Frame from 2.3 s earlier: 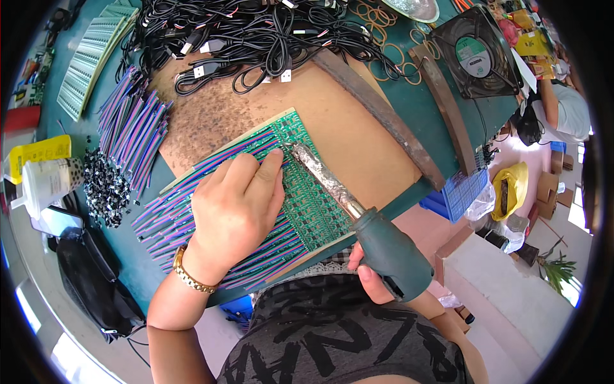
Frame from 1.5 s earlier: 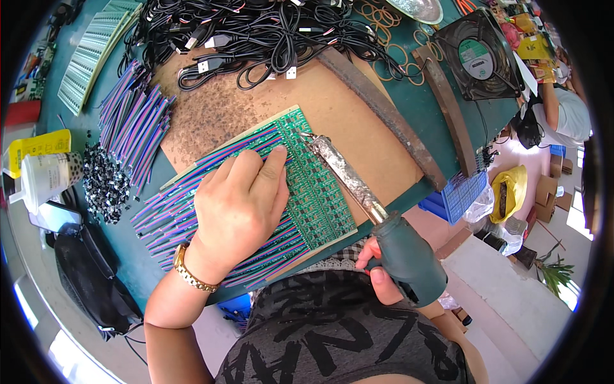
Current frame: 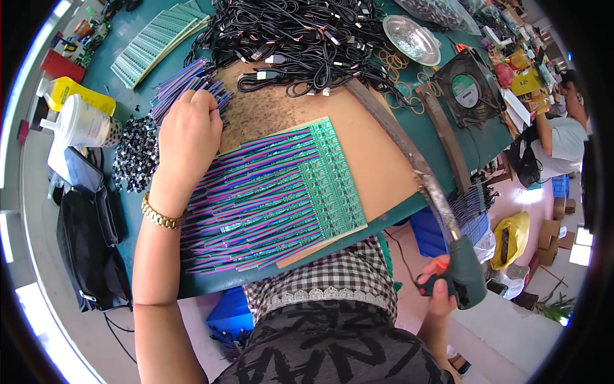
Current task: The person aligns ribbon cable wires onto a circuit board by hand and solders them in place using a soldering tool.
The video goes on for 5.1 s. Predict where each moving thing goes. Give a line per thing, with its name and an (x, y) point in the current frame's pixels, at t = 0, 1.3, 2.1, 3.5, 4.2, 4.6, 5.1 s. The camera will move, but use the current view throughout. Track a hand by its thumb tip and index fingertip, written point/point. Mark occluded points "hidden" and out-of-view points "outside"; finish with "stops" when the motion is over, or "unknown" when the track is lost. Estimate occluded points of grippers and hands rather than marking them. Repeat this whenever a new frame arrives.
dark green soldering gun: (460, 252) (411, 215) (394, 241) (400, 242) (394, 247) (395, 248) (384, 251)
left hand: (212, 110)/(208, 109) (299, 171)/(310, 163) (298, 178)/(314, 166) stops
right hand: (440, 282)/(441, 256) (391, 255)/(390, 235) (373, 278)/(371, 269) (380, 278)/(379, 255) (370, 282)/(371, 269) stops

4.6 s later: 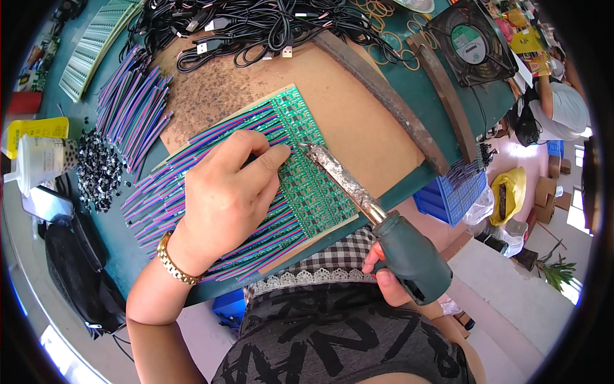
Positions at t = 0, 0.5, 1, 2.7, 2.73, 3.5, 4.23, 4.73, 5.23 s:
dark green soldering gun: (392, 231) (381, 233) (415, 225) (443, 198) (450, 195) (423, 209) (376, 226) (378, 223) (402, 220)
right hand: (367, 272)/(367, 258) (367, 265)/(369, 252) (383, 266)/(383, 246) (443, 260)/(412, 211) (447, 259)/(415, 209) (420, 268)/(397, 217) (362, 281)/(361, 256) (361, 284)/(357, 253) (384, 286)/(378, 235)

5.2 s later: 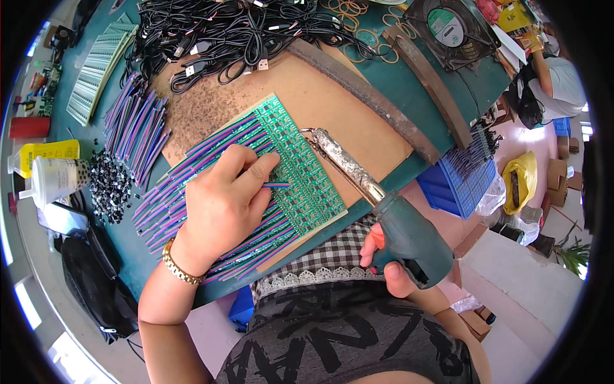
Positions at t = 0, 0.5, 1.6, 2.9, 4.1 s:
dark green soldering gun: (393, 213) (396, 211) (376, 227) (387, 229) (385, 232)
short multicolored ribbon cable: (271, 185) (270, 187) (267, 166) (276, 164) (277, 163)
left hand: (260, 186)/(275, 159) (259, 181)/(274, 160) (263, 170)/(263, 167) (262, 169)/(264, 168) (264, 174)/(266, 172)
right hand: (380, 281)/(370, 229) (386, 275)/(377, 229) (365, 277)/(364, 258) (373, 286)/(368, 258) (365, 282)/(367, 258)

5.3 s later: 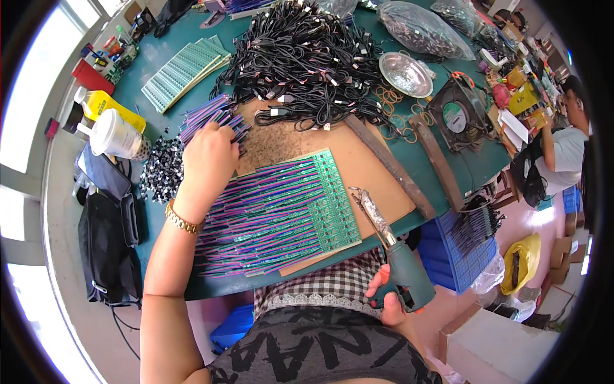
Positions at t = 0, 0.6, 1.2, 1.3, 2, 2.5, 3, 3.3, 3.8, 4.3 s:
dark green soldering gun: (400, 257) (407, 256) (394, 247) (395, 249) (399, 263) (390, 268) (383, 268) (388, 270) (391, 269) (383, 266)
left hand: (236, 140)/(233, 136) (228, 149)/(227, 141) (257, 146)/(259, 143) (285, 173)/(286, 166) (310, 201)/(311, 198) (307, 206)/(309, 203) stops
right hand: (387, 295)/(384, 268) (392, 293)/(390, 268) (384, 282)/(385, 259) (383, 280)/(385, 260) (383, 302)/(380, 275) (373, 310)/(373, 286) (368, 304)/(369, 285) (379, 302)/(372, 284) (373, 308)/(371, 286) (374, 309)/(371, 281)

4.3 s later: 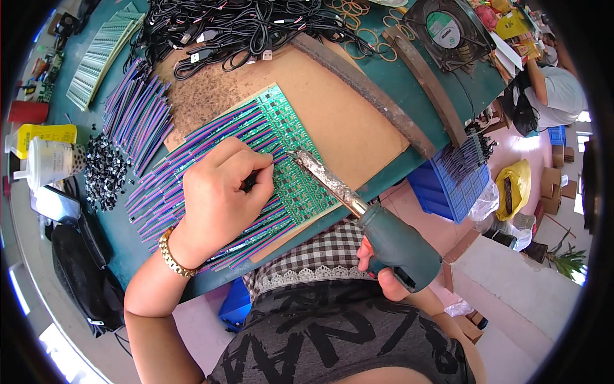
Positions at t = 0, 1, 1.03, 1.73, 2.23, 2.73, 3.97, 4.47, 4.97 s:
dark green soldering gun: (377, 223) (384, 225) (384, 225) (374, 226) (380, 230) (377, 228) (426, 219) hidden hidden
left hand: (263, 168)/(264, 164) (263, 167)/(264, 163) (263, 167)/(264, 163) (262, 165)/(266, 160) (262, 166)/(265, 161) (264, 168)/(265, 164) (265, 170)/(265, 166) (268, 163)/(267, 163) (276, 168)/(272, 163)
right hand: (374, 279)/(365, 240) (369, 276)/(367, 252) (370, 276)/(368, 252) (363, 277)/(362, 247) (372, 279)/(365, 247) (369, 277)/(366, 246) (409, 270)/(407, 225) unknown

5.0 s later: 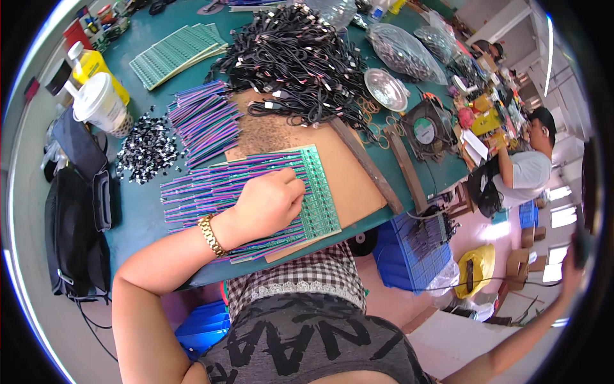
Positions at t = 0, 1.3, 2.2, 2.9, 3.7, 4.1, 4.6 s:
dark green soldering gun: hidden (373, 235) (366, 237) (375, 235) (367, 258) (355, 260) (364, 263)
short multicolored ribbon cable: hidden (286, 185) (295, 187) (299, 189) (301, 199) stops
left hand: (299, 199)/(298, 195) (294, 191)/(290, 186) (288, 188)/(289, 184) (293, 190)/(301, 184) (290, 199)/(297, 195) (294, 202)/(299, 197) (296, 203)/(300, 198)
right hand: (567, 246)/(571, 237) (357, 262)/(364, 245) (355, 264)/(361, 244) (361, 263)/(367, 250) (345, 288)/(350, 271) (336, 293)/(337, 281) (344, 288)/(346, 277)

